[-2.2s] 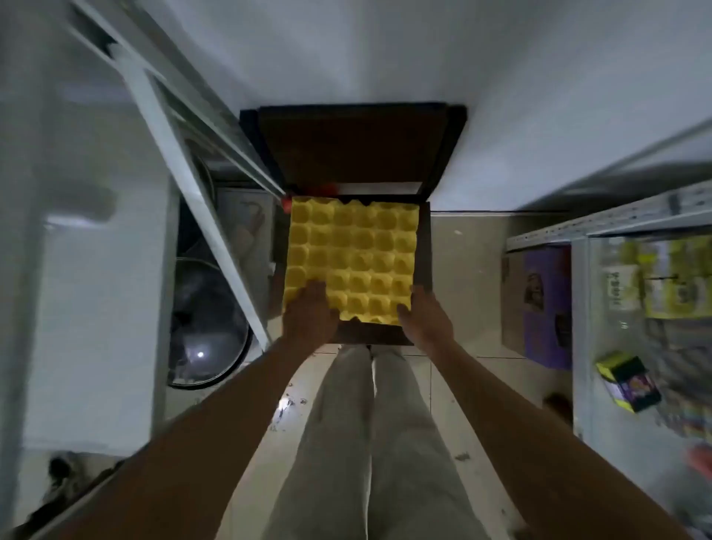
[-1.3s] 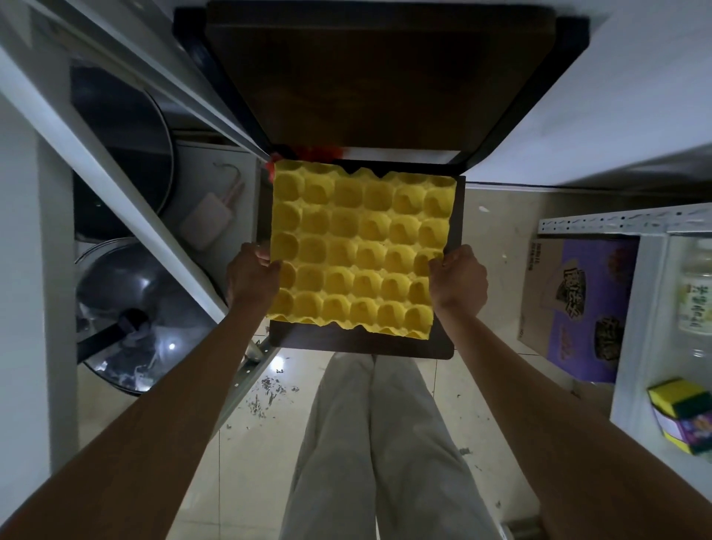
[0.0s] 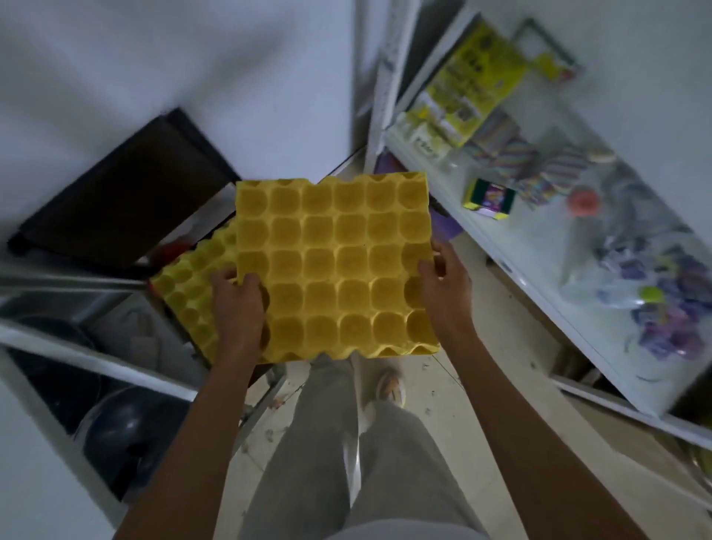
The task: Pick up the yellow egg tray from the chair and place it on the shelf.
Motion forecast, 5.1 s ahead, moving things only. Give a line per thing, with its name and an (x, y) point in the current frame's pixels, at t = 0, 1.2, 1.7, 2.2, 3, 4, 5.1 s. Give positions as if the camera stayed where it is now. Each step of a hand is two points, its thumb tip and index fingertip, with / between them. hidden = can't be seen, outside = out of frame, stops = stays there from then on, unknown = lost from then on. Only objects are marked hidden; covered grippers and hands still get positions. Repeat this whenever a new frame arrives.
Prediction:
yellow egg tray: (335, 267) (668, 152) (655, 22) outside outside outside outside
yellow egg tray: (195, 287) (195, 287) (195, 287) (195, 287) (195, 287) (195, 287) (219, 278)
left hand: (250, 274)/(234, 265) (573, 63)/(597, 20) outside outside outside (260, 461)/(228, 435) (200, 323)/(196, 325)
right hand: (426, 260)/(424, 243) outside outside outside outside (340, 365)/(339, 339) (274, 256)/(275, 259)

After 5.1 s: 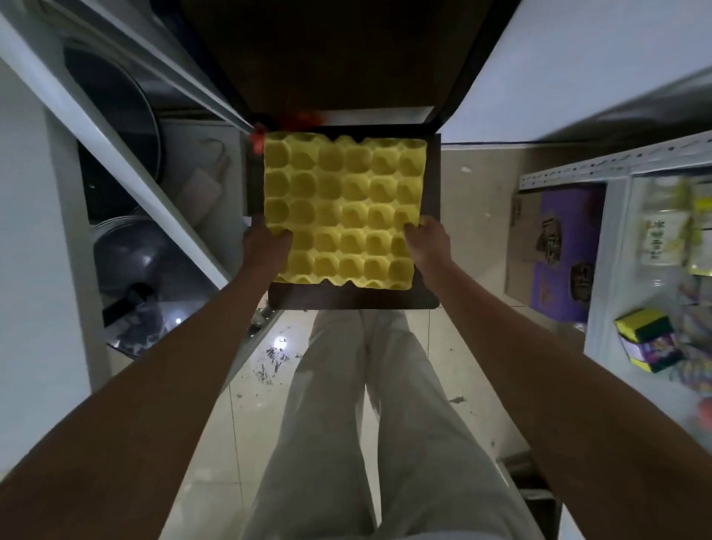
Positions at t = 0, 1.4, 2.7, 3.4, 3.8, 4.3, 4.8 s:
yellow egg tray: (344, 210) (505, 335) outside outside outside outside outside
left hand: (285, 233)/(276, 225) (477, 347)/(464, 335) outside outside outside outside outside
right hand: (411, 228)/(406, 228) outside outside outside outside outside outside

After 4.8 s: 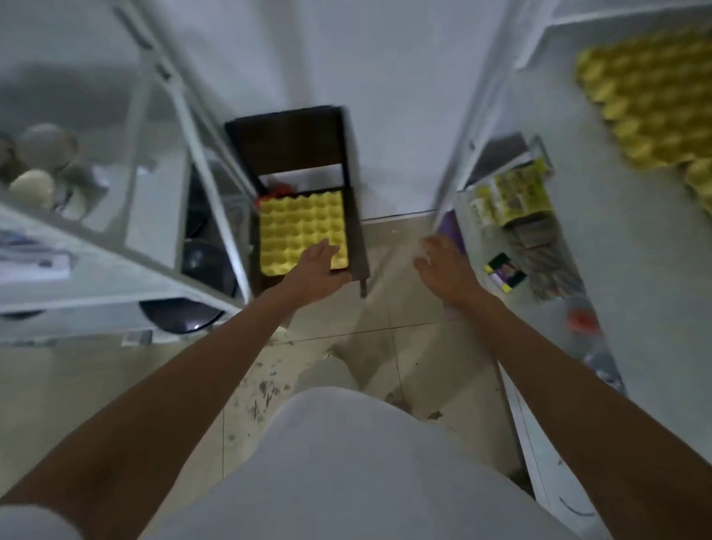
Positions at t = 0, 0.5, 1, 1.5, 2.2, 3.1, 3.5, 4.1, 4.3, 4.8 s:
yellow egg tray: (303, 232) (303, 232) (303, 232) (303, 232) (307, 232) (399, 222) (535, 329) (638, 334) (650, 284) (661, 247)
left hand: (349, 276)/(336, 245) (247, 321)/(232, 292) (273, 277)/(264, 268) (268, 238)/(261, 239) (259, 232)/(256, 236) (360, 172)/(358, 172) (509, 227)/(511, 221) (618, 229)/(633, 223) (637, 193)/(647, 191) (629, 174)/(640, 169)
right hand: (418, 259)/(422, 244) (332, 291)/(345, 281) (341, 244)/(346, 249) (346, 221)/(346, 228) (344, 225)/(352, 227) (435, 260)/(443, 252) (585, 447)/(574, 433) (675, 444)/(682, 429) (689, 386)/(688, 375) (704, 339)/outside

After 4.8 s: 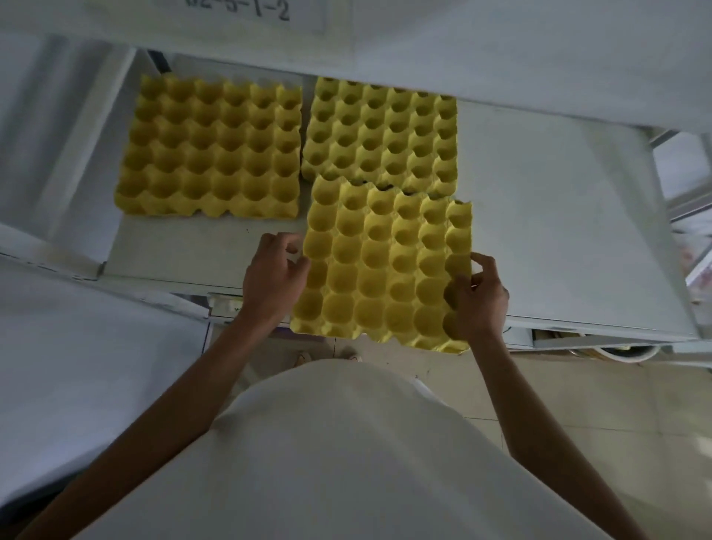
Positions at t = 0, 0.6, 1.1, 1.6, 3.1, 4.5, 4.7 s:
left hand: (306, 258)/(300, 240) (258, 233)/(258, 201) (258, 229)/(261, 194) (294, 461)/(251, 437) outside unknown
right hand: (467, 276)/(470, 257) (452, 271)/(456, 255) (452, 268)/(464, 251) (407, 331)/(404, 278) (252, 539)/(251, 509) (196, 505)/(198, 494) (214, 486)/(218, 475)

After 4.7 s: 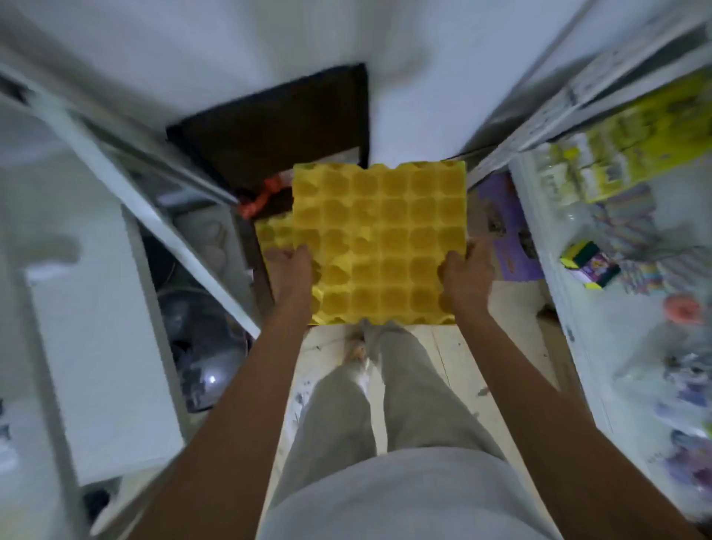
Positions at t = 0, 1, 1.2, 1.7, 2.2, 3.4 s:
yellow egg tray: (380, 243) outside outside outside outside outside
left hand: (301, 248)/(293, 251) outside outside outside outside outside
right hand: (455, 257)/(460, 254) outside outside outside outside outside

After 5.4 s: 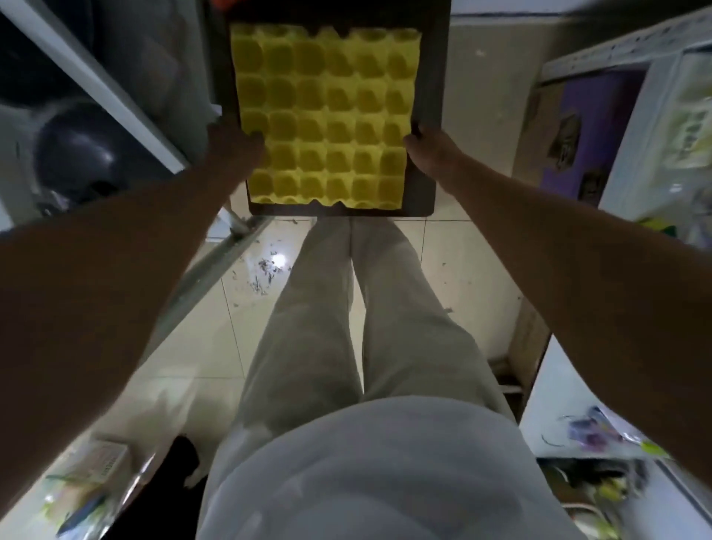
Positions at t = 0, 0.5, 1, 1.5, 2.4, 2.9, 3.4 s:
yellow egg tray: (326, 117) (318, 115) (341, 141) (434, 246) outside outside outside
right hand: (406, 136)/(405, 136) (400, 97)/(401, 106) (421, 165)/(429, 160) (474, 314)/(481, 305) outside outside outside

